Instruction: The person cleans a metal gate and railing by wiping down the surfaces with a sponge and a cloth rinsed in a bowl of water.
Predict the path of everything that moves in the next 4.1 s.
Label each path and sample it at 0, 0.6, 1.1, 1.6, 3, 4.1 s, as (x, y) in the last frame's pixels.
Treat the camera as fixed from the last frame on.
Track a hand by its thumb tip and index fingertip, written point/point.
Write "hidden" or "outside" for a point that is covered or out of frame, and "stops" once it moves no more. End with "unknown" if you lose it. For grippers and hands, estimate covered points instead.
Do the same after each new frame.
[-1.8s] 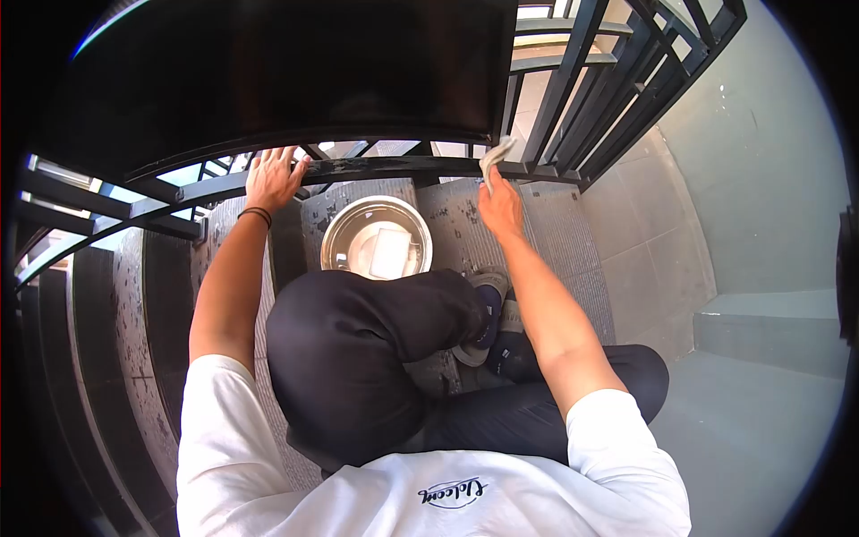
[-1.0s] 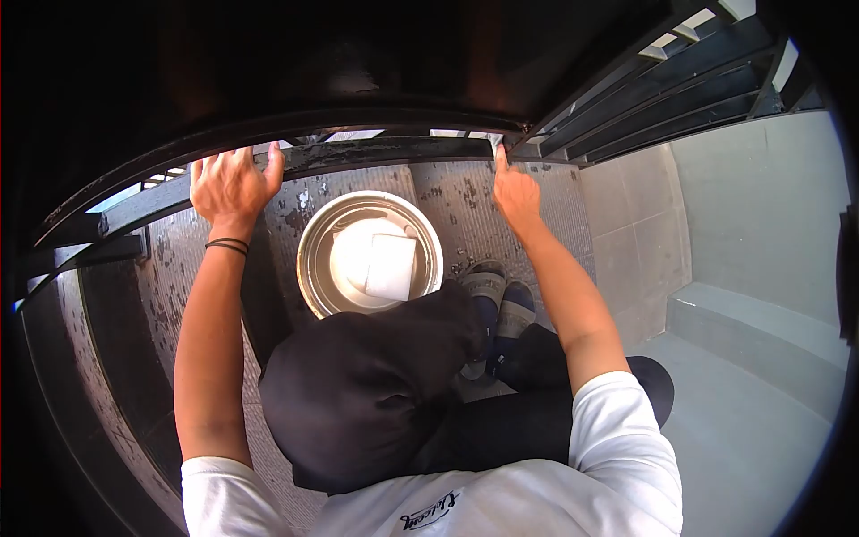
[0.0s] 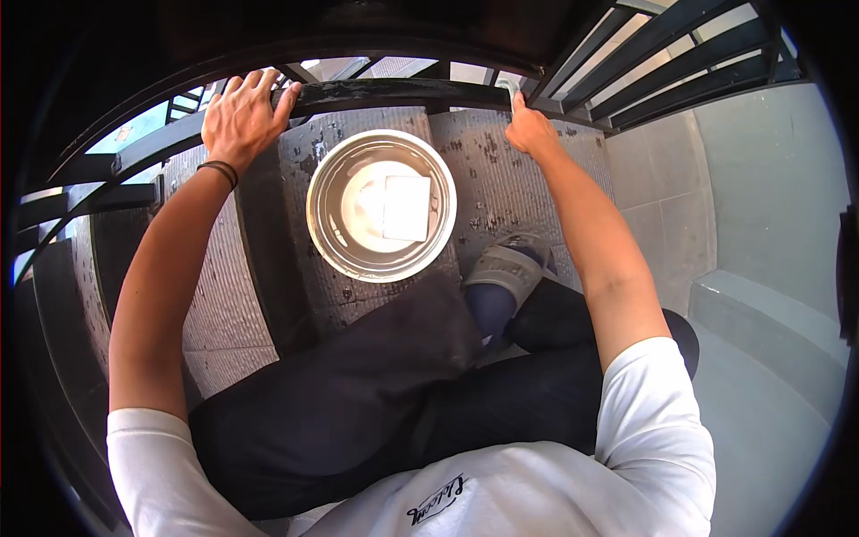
light gray cleaning cloth: (510, 91) (514, 92) (507, 93) (460, 147) (199, 111) (321, 90)
left hand: (294, 81)/(272, 68) (293, 81)/(272, 72) (292, 81)/(268, 72) (303, 106)/(283, 69) (176, 182)/(166, 142) (219, 193)/(196, 176)
right hand: (515, 122)/(521, 90) (512, 116)/(517, 81) (505, 110)/(510, 79) (477, 131)/(474, 114) (191, 176)/(192, 132) (318, 100)/(318, 72)

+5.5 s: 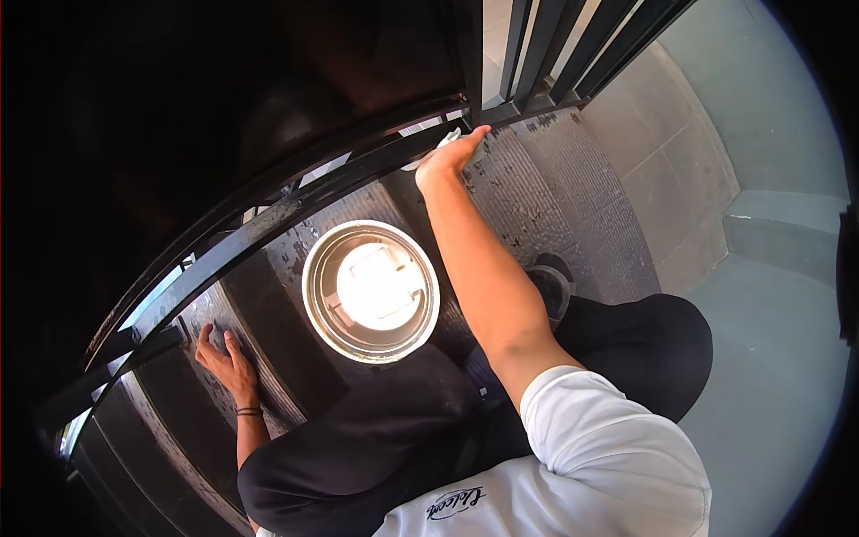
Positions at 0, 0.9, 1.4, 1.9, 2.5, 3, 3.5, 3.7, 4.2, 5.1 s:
light gray cleaning cloth: (443, 145) (553, 111) hidden hidden hidden hidden (203, 307) (202, 386) (326, 291) (334, 306)
left hand: (228, 330)/(208, 321) (227, 330)/(205, 320) (228, 341)/(202, 341) (286, 379)/(242, 371) (285, 387)/(236, 392) (280, 391)/(233, 403) (257, 430)/(161, 392) (180, 421)/(167, 339) (303, 302)/(314, 279) (331, 315)/(339, 311)
right hand: (486, 127)/(460, 127) (572, 109)/(559, 88) unknown

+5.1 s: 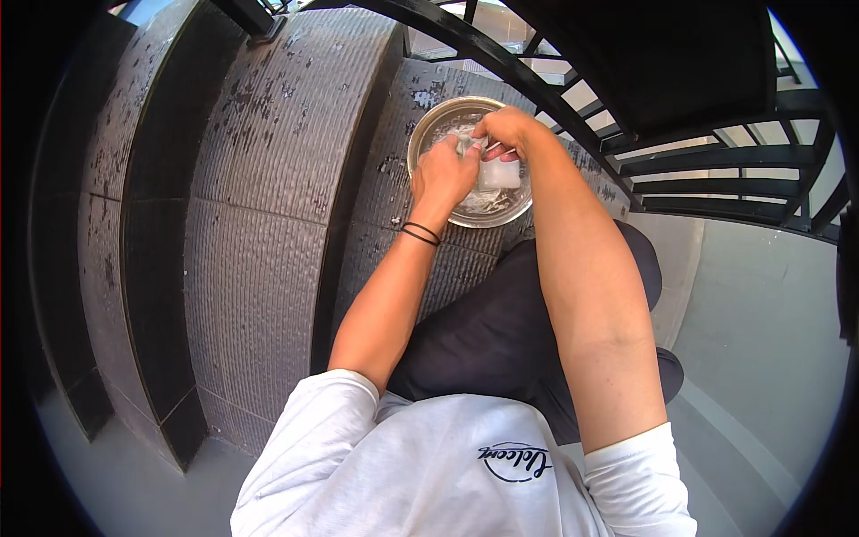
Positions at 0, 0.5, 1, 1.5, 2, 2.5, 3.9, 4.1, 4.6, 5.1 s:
light gray cleaning cloth: (470, 142) (485, 117) (482, 121) (479, 124) (475, 115) (560, 83) hidden hidden hidden hidden
left hand: (486, 144)/(472, 148) (488, 77)/(486, 85) (483, 111)/(489, 123) (480, 116)/(484, 131) (470, 106)/(491, 109) outside/(546, 15) unknown
right hand: (469, 128)/(477, 133) (500, 89)/(470, 111) (486, 126)/(466, 129) (477, 126)/(458, 136) (475, 104)/(477, 121) (543, 67)/(553, 80) unknown

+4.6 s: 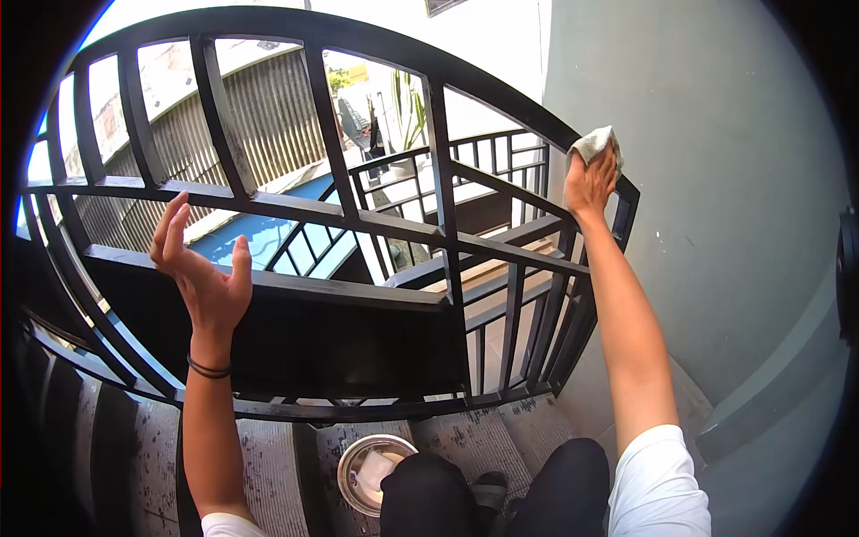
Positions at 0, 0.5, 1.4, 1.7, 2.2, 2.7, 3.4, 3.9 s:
light gray cleaning cloth: (595, 148) (335, 26) (167, 39) (257, 32) (210, 185) (252, 175) (439, 240) (497, 247)
left hand: (235, 235)/(189, 202) (218, 257)/(172, 235) (161, 178)/(135, 169) (161, 180)/(136, 168) (164, 180)/(138, 165) (162, 178)/(138, 163) (169, 159)/(140, 144) (163, 152)/(131, 144)
right hand: (569, 145)/(606, 132) (299, 46)/outside (151, 68)/(153, 33) (241, 59)/(231, 22) (206, 215)/(202, 162) (262, 172)/(256, 175) (426, 261)/(431, 226) (475, 259)/(491, 231)

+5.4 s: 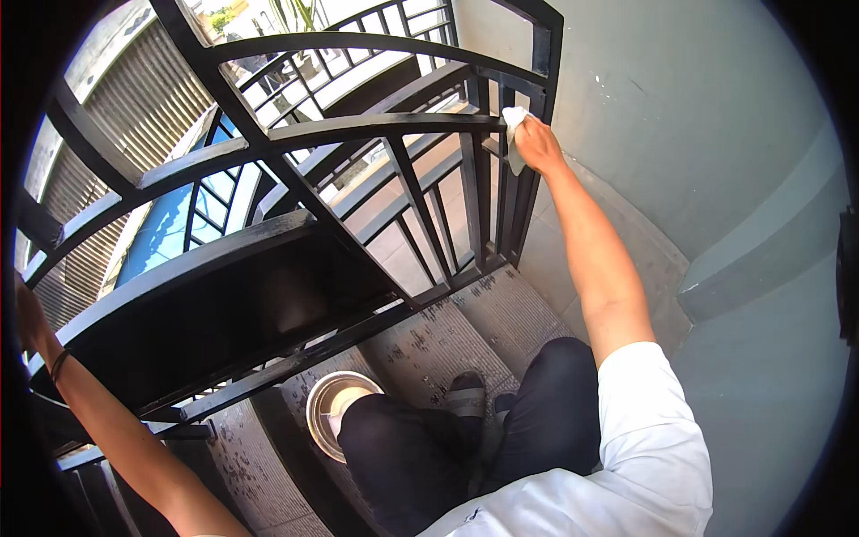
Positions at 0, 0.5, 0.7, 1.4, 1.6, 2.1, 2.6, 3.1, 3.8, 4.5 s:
light gray cleaning cloth: (515, 136) (344, 145) (415, 141) (358, 140) (333, 155) (505, 126) (560, 144) (552, 211) (383, 163) (406, 168)
right hand: (518, 114)/(510, 115) (319, 140)/(309, 122) (410, 121)/(400, 105) (323, 137)/(320, 119) (285, 167)/(280, 129) (495, 117)/(493, 113) (601, 128)/(580, 126) (587, 170)/(554, 167) (379, 159)/(381, 153) (401, 191)/(398, 174)

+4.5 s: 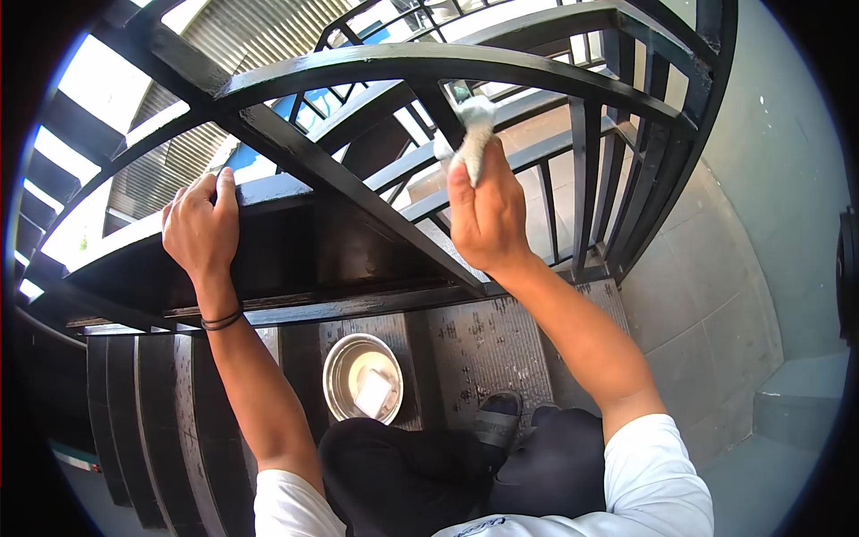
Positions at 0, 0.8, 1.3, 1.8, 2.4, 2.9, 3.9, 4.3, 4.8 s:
light gray cleaning cloth: (472, 134) (488, 184) (480, 158) (505, 224) (526, 284) (522, 276) (497, 284) (504, 282) (509, 280)
left hand: (222, 168)/(216, 182) (213, 191)/(214, 207) (210, 203)/(209, 214) (253, 182)/(238, 193) (258, 210)/(232, 210) (253, 213)/(225, 206) (237, 218)/(208, 201) (232, 215)/(204, 190) (226, 215)/(201, 184)
right hand: (452, 169)/(461, 142) (487, 217)/(474, 193) (480, 198)/(468, 169) (504, 250)/(496, 220) (516, 298)/(517, 273) (505, 300)/(511, 262) (503, 322)/(497, 283) (494, 316)/(489, 280) (503, 309)/(495, 279)

